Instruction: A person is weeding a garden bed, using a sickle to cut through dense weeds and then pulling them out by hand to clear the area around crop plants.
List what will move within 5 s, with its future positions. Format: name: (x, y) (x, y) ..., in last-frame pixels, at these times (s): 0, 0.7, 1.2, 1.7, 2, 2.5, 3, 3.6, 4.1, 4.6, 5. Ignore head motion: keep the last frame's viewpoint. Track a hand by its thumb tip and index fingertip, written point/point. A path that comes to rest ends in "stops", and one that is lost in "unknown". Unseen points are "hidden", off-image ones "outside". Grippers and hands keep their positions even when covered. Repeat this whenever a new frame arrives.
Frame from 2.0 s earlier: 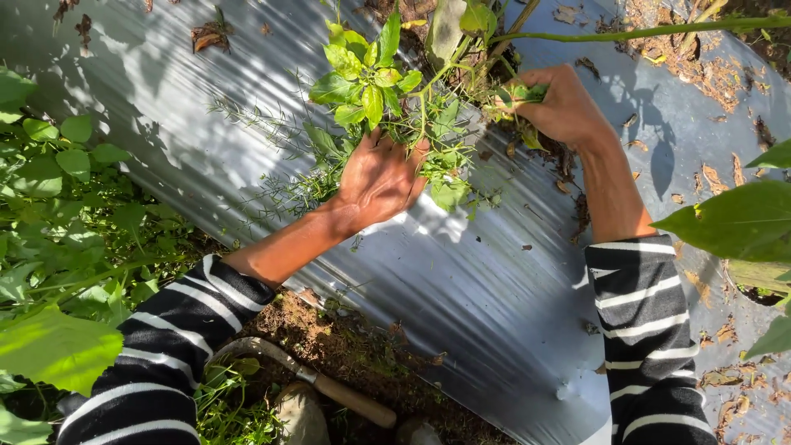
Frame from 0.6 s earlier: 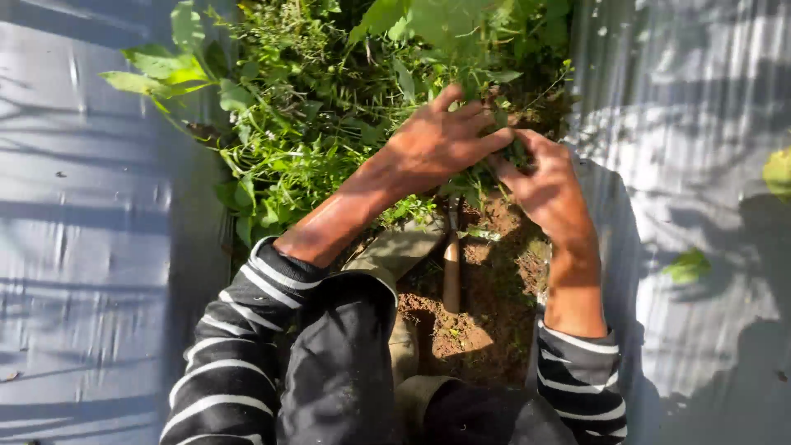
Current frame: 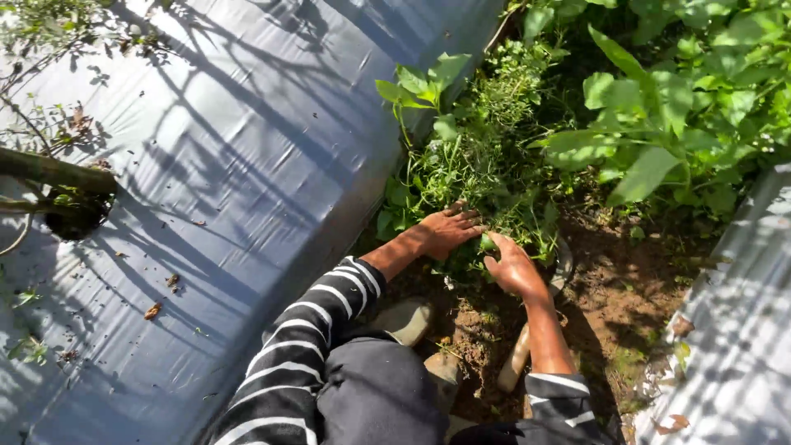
sickle with wooden handle: (539, 314) (539, 314) (543, 303) (567, 300) (508, 302) (561, 285) (516, 243) (526, 249) (517, 213) (516, 225) (514, 231)
bundle of mixed green weeds: (476, 198) (476, 192) (483, 205) (454, 224) (453, 223) (456, 215) (455, 201) (478, 247) (460, 226) stops
left hand: (442, 259)/(483, 230) (452, 254)/(478, 241) (472, 256)/(533, 211) (464, 262)/(489, 242) (458, 250)/(483, 241) (471, 245)/(496, 226) (473, 213)/(480, 182) (479, 271)/(471, 229) (431, 180)/(441, 171) (431, 167)/(436, 165) (447, 173)/(447, 172)
right hand: (485, 262)/(490, 236) (510, 264)/(509, 235) (522, 329)/(542, 328) (529, 318)/(526, 320) (500, 320)/(503, 311) (530, 308)/(535, 311) (500, 259)/(520, 257) (535, 276)/(540, 273) (500, 237)/(503, 241) (494, 245)/(503, 254) (493, 253)/(507, 254)

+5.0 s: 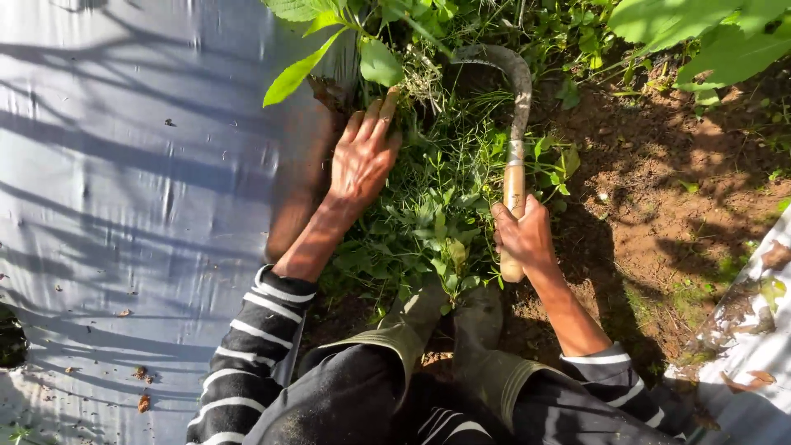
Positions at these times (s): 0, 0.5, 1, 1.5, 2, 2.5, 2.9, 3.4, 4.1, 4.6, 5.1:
sickle with wooden handle: (515, 151) (513, 155) (514, 157) (515, 154) (513, 157) (512, 157) (515, 156) (521, 152) (546, 149) stops
broad-leaved weed stalk: (336, 25) (336, 25) (336, 25) (336, 25) (336, 25) outside (450, 110) (462, 84) hidden hidden hidden
left hand: (395, 137)/(395, 135) (410, 152)/(416, 155) (405, 76)/(419, 83) (424, 75)/(437, 44) (448, 145)/(451, 134) (417, 94)/(418, 68) (435, 175)/(458, 148) (398, 82)/(410, 63) (417, 49)/(425, 44) outside outside
right hand: (491, 208)/(511, 194) (496, 213)/(506, 201) (495, 211)/(503, 206) (497, 209)/(500, 209) (500, 214)/(497, 208) (499, 211)/(497, 208) (501, 214)/(499, 211) (507, 209)/(505, 207) (523, 203)/(522, 202) (525, 200)/(526, 197) (525, 203)/(528, 195)

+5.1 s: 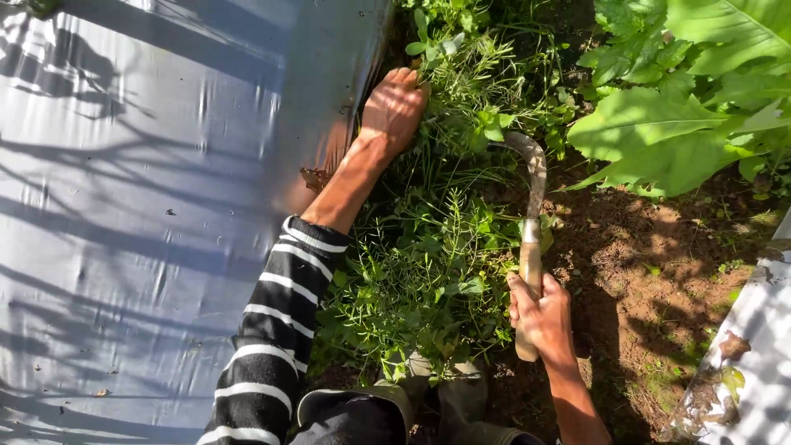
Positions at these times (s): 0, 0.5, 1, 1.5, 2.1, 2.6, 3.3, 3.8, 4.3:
sickle with wooden handle: (530, 230) (531, 232) (534, 234) (533, 231) (535, 232) (550, 236) (585, 237) (593, 245) (516, 304)
bundle of mixed green weeds: (426, 287) (426, 287) (426, 287) (426, 287) (426, 287) (426, 287) (426, 287) (444, 294) (424, 297)
wispy weed clump: (460, 89) (458, 128) (454, 108) (481, 121) (487, 152) (486, 149) (505, 157) (507, 234) (481, 241)
left hand: (421, 98)/(422, 95) (409, 152)/(411, 131) (397, 124)/(403, 121) (429, 111)/(442, 95) (443, 165)/(447, 155) (446, 118)/(447, 117) (448, 148)/(469, 122) (464, 220)/(460, 222) (409, 254)/(438, 213)
right hand: (511, 283)/(513, 274) (513, 284)/(515, 276) (514, 283)/(514, 282) (514, 280)/(518, 274) (514, 278)/(518, 284) (524, 284)/(530, 286) (547, 277)/(551, 284) (555, 284)/(556, 289) (513, 338)/(519, 333)

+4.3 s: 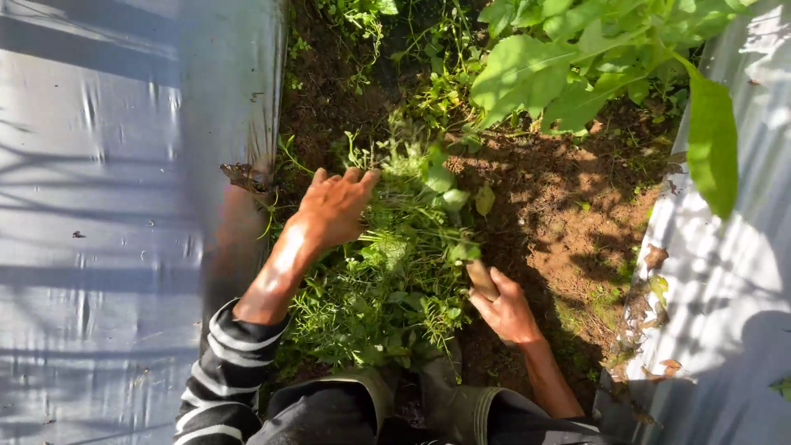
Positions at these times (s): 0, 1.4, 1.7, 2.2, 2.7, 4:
sickle with wooden handle: (470, 260) (512, 217) (513, 177) (537, 190) (520, 156) hidden
bundle of mixed green weeds: (383, 272) (364, 303) (363, 294) (363, 288) (367, 294) (352, 275)
left hand: (355, 230)/(376, 184) (429, 271)/(406, 226) stops
right hand: (472, 292)/(478, 287) (514, 264)/(499, 253) (519, 258)/(496, 233) (527, 216)/(508, 223) (516, 175)/(496, 190) (511, 152)/(491, 182)

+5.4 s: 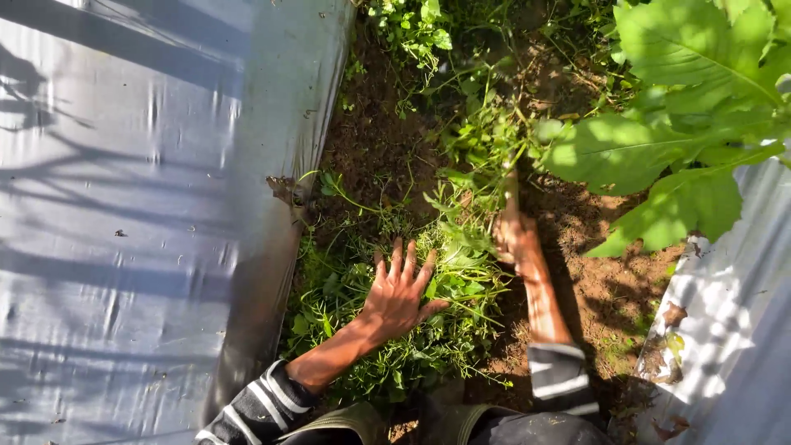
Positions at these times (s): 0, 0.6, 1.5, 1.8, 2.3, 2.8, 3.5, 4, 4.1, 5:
sickle with wooden handle: (510, 188) (522, 217) (507, 269) (509, 279) (573, 264) (482, 275) (532, 264) (555, 234) (513, 218) (497, 230)
bundle of mixed green weeds: (395, 303) (395, 301) (394, 304) (394, 309) (399, 309) (409, 323) (411, 310) (417, 316) (414, 311) (405, 298)
long-stemmed leafy weed: hidden hidden hidden hidden hidden (469, 142) (383, 137) (413, 157) stops
left hand: (452, 304)/(434, 251) (450, 305)/(433, 252) (448, 306)/(430, 252) (444, 306)/(431, 250) (447, 307)/(437, 253) (493, 249)/(483, 191) (378, 254)/(373, 262) (476, 331)/(454, 243) (479, 364)/(463, 260) (421, 307)/(454, 283)
right hand: (525, 220)/(505, 233) (531, 234)/(517, 238) (504, 313)/(505, 286) (506, 312)/(497, 314) (544, 303)/(525, 314) (483, 328)/(487, 336) (502, 318)/(501, 315) (523, 281)/(515, 275) (541, 272)/(522, 271) (512, 299)/(508, 275)

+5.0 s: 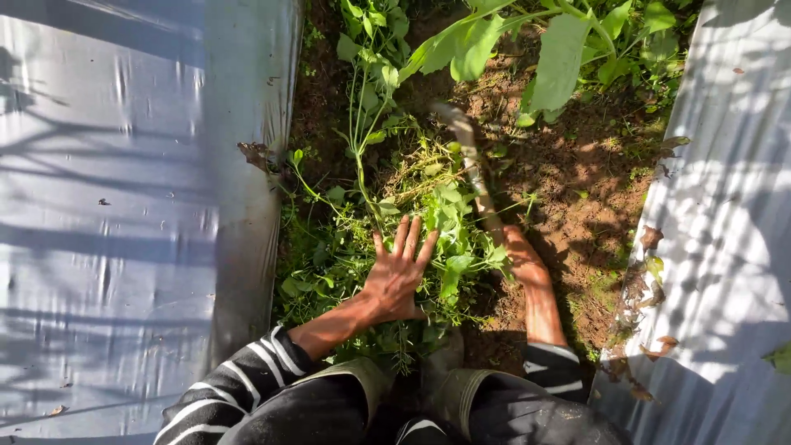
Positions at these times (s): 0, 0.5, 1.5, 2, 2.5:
sickle with wooden handle: (480, 188) (529, 170) (535, 164) (486, 207) (511, 169)
bundle of mixed green weeds: (389, 253) (398, 242) (397, 176) (385, 191) (400, 166)
long-stemmed leafy weed: (368, 93) (368, 93) (403, 87) (400, 90) (408, 77)
left hand: (407, 263)/(434, 231) (409, 240)/(438, 217) (414, 191)/(437, 162) (410, 258)/(393, 269) (377, 216)/(396, 195)
right hand: (501, 253)/(495, 232) (507, 240)/(510, 240) (508, 219)/(516, 226) (502, 258)/(507, 249) (501, 226)/(503, 230)

